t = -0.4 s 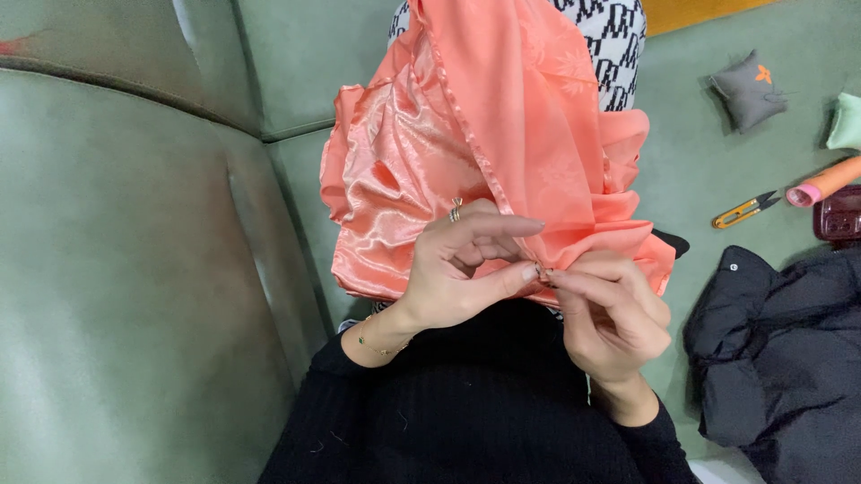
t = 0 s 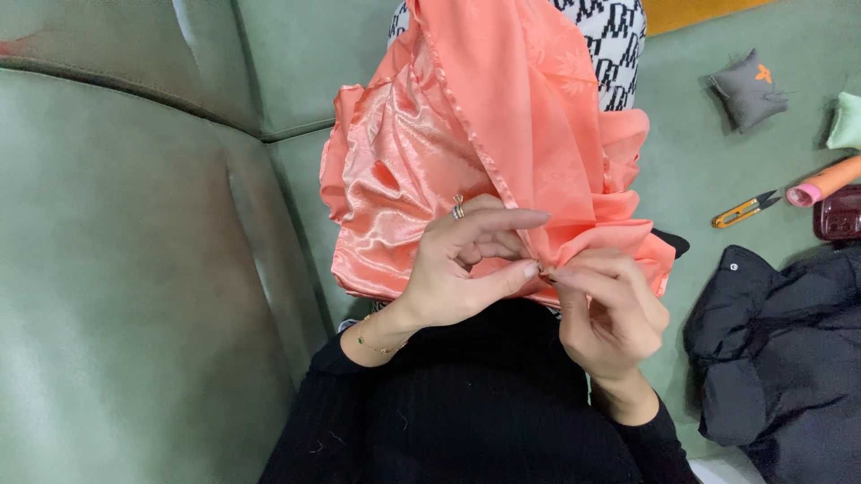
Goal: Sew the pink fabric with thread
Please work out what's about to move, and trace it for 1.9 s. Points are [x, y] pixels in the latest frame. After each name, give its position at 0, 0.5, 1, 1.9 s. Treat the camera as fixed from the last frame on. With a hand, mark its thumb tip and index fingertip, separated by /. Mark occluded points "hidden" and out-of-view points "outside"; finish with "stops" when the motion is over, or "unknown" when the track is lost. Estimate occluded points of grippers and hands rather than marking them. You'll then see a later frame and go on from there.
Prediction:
sewing needle with thread: [545, 270] [541, 244] [538, 250] [540, 259]
left hand: [537, 268]/[540, 215] [531, 243]/[532, 209] [531, 250]/[530, 212] [532, 259]/[530, 211]
right hand: [565, 256]/[561, 274] [565, 246]/[553, 250] [558, 251]/[549, 256] [568, 250]/[551, 265]

